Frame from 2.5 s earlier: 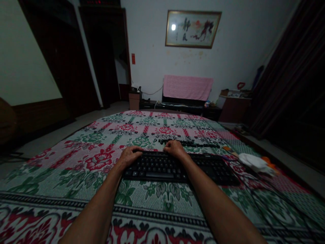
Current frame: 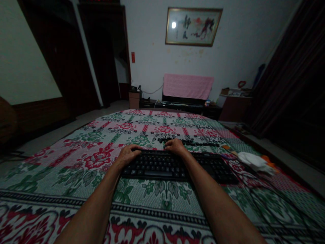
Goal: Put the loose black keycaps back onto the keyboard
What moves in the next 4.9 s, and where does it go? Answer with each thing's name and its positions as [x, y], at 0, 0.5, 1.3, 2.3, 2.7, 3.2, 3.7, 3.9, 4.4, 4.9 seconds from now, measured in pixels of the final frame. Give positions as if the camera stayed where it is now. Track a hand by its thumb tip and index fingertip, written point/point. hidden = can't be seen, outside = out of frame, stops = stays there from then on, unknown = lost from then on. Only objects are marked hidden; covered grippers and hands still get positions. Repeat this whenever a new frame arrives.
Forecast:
small black keycap: [165, 146] [165, 146] [145, 151] stops
right hand: [166, 149]/[165, 146] [167, 149]/[165, 146] [147, 154]/[145, 151] [148, 153]/[147, 152] [148, 155]/[146, 154] stops

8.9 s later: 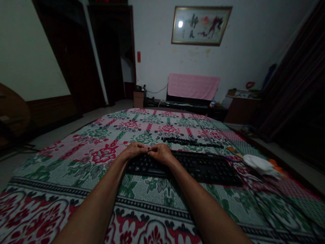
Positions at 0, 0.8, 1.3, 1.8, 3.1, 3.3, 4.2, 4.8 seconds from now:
small black keycap: hidden hidden hidden hidden [165, 140] [166, 140] [163, 140] [152, 150]
right hand: [150, 153]/[148, 152] [151, 152]/[150, 153] [151, 152]/[151, 153] [150, 153]/[150, 153] [168, 145]/[166, 144] [168, 142]/[166, 141] [164, 141]/[164, 142] [154, 153]/[151, 152]

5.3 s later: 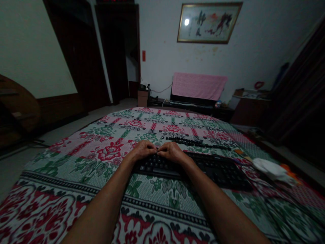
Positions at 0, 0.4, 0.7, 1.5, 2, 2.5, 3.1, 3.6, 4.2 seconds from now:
left hand: [155, 151]/[156, 152] [156, 151]/[156, 152] [155, 150]/[156, 152] [158, 152]/[156, 151] [171, 160]/[171, 160] [173, 164]/[173, 163] [174, 164]/[174, 160] [170, 164]/[173, 161] [168, 164]/[172, 164]
right hand: [160, 153]/[157, 153] [160, 152]/[158, 153] [160, 151]/[159, 154] [159, 151]/[159, 153] [191, 166]/[187, 162] [192, 171]/[188, 167] [192, 171]/[188, 167] [194, 173]/[188, 169] [185, 178]/[181, 174]

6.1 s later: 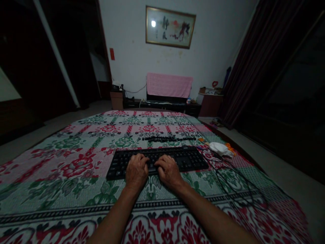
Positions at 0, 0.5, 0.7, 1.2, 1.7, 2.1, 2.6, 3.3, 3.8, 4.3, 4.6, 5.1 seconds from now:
small black keycap: hidden hidden hidden hidden [150, 139] [149, 138] [137, 151] stops
left hand: [145, 163]/[149, 160] [144, 163]/[149, 159] [137, 158]/[141, 152] [148, 142]/[150, 139] [149, 140]/[151, 138] [148, 139]/[148, 137] [136, 155]/[137, 154] [137, 151]/[138, 154] [137, 151]/[137, 154] [130, 148]/[131, 149] [134, 151]/[135, 151] [136, 152]/[137, 153]
right hand: [160, 167]/[155, 166] [160, 167]/[155, 166] [160, 167]/[155, 166] [165, 158]/[161, 155] [165, 159]/[161, 157] [165, 159]/[161, 157] [165, 159]/[161, 157] [148, 153]/[144, 150] [140, 153]/[138, 152] [140, 152]/[139, 153] stops

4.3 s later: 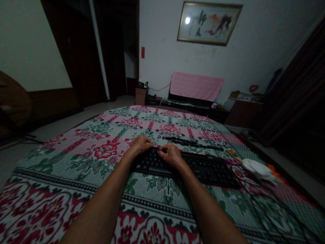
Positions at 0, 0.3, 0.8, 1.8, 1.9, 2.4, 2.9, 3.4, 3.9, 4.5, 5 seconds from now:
left hand: [152, 145]/[152, 146] [155, 148]/[156, 148] [157, 150]/[157, 151] [156, 150]/[156, 151] [157, 150]/[157, 151] [157, 150]/[156, 152] [157, 151]/[156, 152] [155, 144]/[155, 143] [154, 147]/[155, 148] stops
right hand: [161, 151]/[160, 152] [160, 152]/[158, 153] [160, 151]/[160, 155] [159, 151]/[158, 152] [160, 151]/[158, 152] [161, 152]/[158, 152] [160, 152]/[158, 152] [161, 151]/[159, 153] [176, 142]/[174, 139] [174, 141]/[175, 139] [174, 141]/[174, 140]

